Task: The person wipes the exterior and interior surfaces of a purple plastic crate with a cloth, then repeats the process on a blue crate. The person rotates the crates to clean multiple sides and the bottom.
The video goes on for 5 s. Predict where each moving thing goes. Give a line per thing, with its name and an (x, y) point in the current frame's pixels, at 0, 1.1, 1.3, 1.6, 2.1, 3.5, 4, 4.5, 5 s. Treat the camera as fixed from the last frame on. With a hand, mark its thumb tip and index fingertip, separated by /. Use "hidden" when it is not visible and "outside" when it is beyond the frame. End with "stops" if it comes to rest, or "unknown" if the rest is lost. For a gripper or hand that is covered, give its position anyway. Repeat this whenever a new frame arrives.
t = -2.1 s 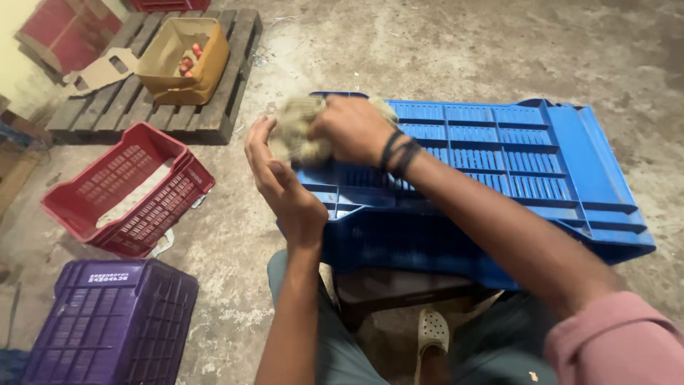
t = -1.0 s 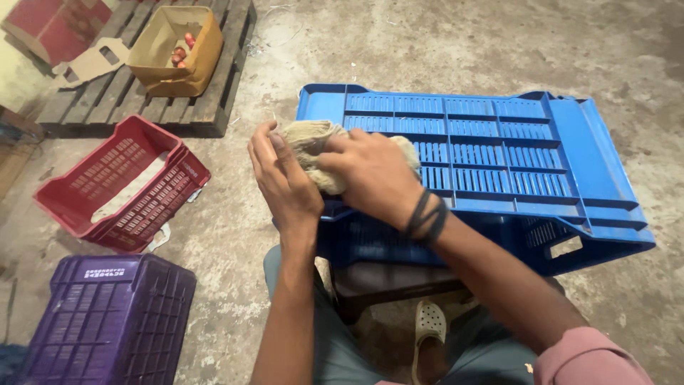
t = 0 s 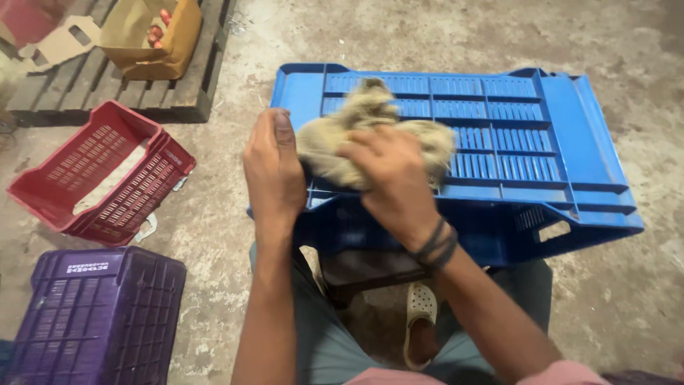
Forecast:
beige cloth rag: (369, 139) (340, 138) (355, 122) (378, 80) (504, 155) (526, 111) (368, 118) (483, 84) (307, 103)
left hand: (278, 114)/(289, 120) (264, 114)/(283, 116) (267, 115)/(281, 120) (269, 116)/(283, 118) (269, 111)/(257, 96) (268, 111)/(281, 116) (263, 115)/(275, 115) (255, 117)/(276, 118) (218, 139)/(246, 106)
right hand: (374, 169)/(350, 151) (323, 173)/(309, 160) (398, 138)/(363, 134) (381, 106)/(355, 92) (503, 193)/(487, 175) (487, 115)/(512, 93) (386, 159)/(362, 125) (481, 105)/(487, 77) (265, 139)/(264, 124)

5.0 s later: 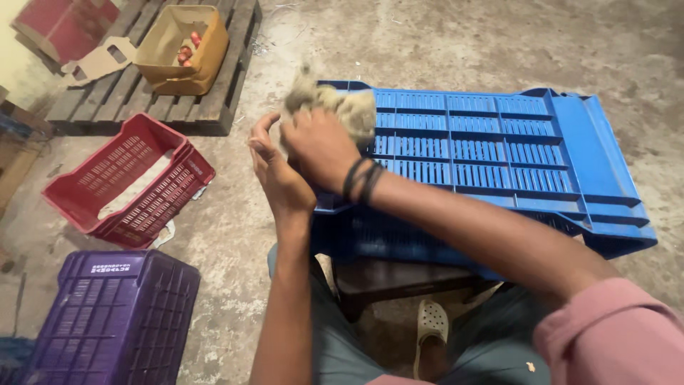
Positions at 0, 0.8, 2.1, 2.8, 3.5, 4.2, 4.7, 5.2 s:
blue plastic crate: (465, 176) (471, 173) (439, 183) (526, 109) (440, 87) (472, 88) (462, 84) (465, 94)
beige cloth rag: (331, 112) (461, 105) hidden (629, 217) (495, 68) (405, 122) (387, 44) (401, 153)
left hand: (253, 144)/(276, 115) (254, 132)/(290, 119) (681, 252)/(648, 241) (595, 183)/(611, 184) (375, 169)/(376, 147) (365, 171)/(382, 141) (349, 166)/(384, 138) (355, 174)/(386, 138)
right hand: (291, 146)/(290, 132) (494, 126)/(465, 108) (626, 254)/(605, 245) (597, 239)/(627, 231) (497, 71)/(522, 49) (388, 191)/(378, 147) (350, 90)/(358, 12) (363, 198)/(376, 149)

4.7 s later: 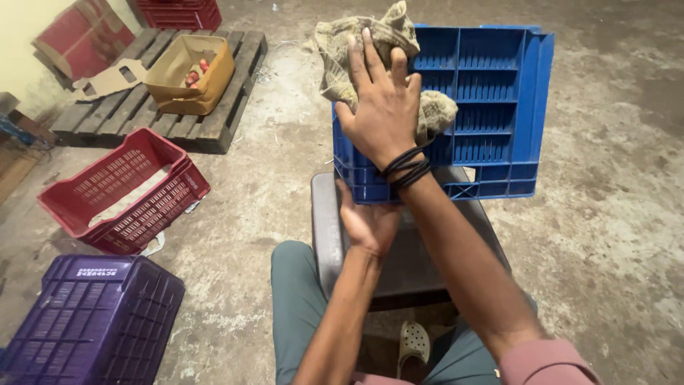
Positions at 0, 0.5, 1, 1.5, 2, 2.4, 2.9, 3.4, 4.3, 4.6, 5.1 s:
blue plastic crate: (444, 112) (444, 119) (444, 120) (445, 129) (440, 131) (440, 134) (438, 129) (431, 136) (420, 140) stops
beige cloth rag: (376, 70) (383, 165) (390, 54) (388, 188) (421, 85) (417, 111) (416, 159) (417, 123) (469, 94) (468, 177) (476, 124)
left hand: (336, 178)/(371, 156) (341, 184)/(372, 154) (341, 179)/(378, 155) (339, 193)/(373, 171) (336, 191)/(372, 169) (335, 197)/(367, 175) (331, 197)/(366, 174) (324, 194)/(355, 171) (314, 197)/(343, 173) stops
right hand: (341, 107)/(352, 40) (345, 204)/(360, 159) (359, 54)/(378, 20) (361, 218)/(373, 187) (392, 91)/(418, 68) (404, 146)/(398, 110) (419, 168)/(404, 157) (386, 150)/(390, 131) (468, 116)/(453, 74) (457, 216)/(444, 164) (467, 133)/(478, 102)

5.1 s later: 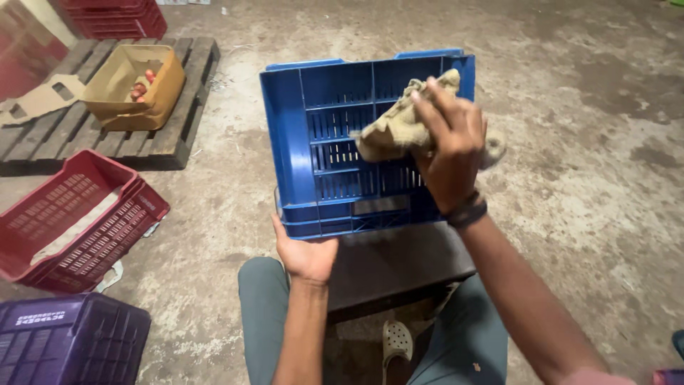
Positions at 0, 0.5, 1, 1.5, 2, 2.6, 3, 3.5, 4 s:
blue plastic crate: (369, 144) (369, 144) (367, 142) (370, 147) (362, 142) (366, 145) (370, 131) (374, 131) (382, 130)
beige cloth rag: (419, 123) (404, 103) (414, 198) (451, 53) (447, 171) (448, 55) (416, 130) (392, 151) (394, 67)
left hand: (271, 212)/(296, 184) (272, 216)/(295, 186) (272, 210)/(297, 181) (277, 211)/(299, 182) (273, 213)/(294, 184) (279, 207)/(304, 180) (277, 203)/(303, 176) (281, 205)/(311, 181) (287, 202)/(319, 178)
right hand: (412, 132)/(417, 102) (413, 131)/(391, 105) (405, 223)/(406, 194) (465, 44)/(461, 13) (436, 186)/(456, 156) (468, 58)/(468, 17) (410, 159)/(412, 127) (375, 159)/(376, 138) (361, 63)/(372, 21)

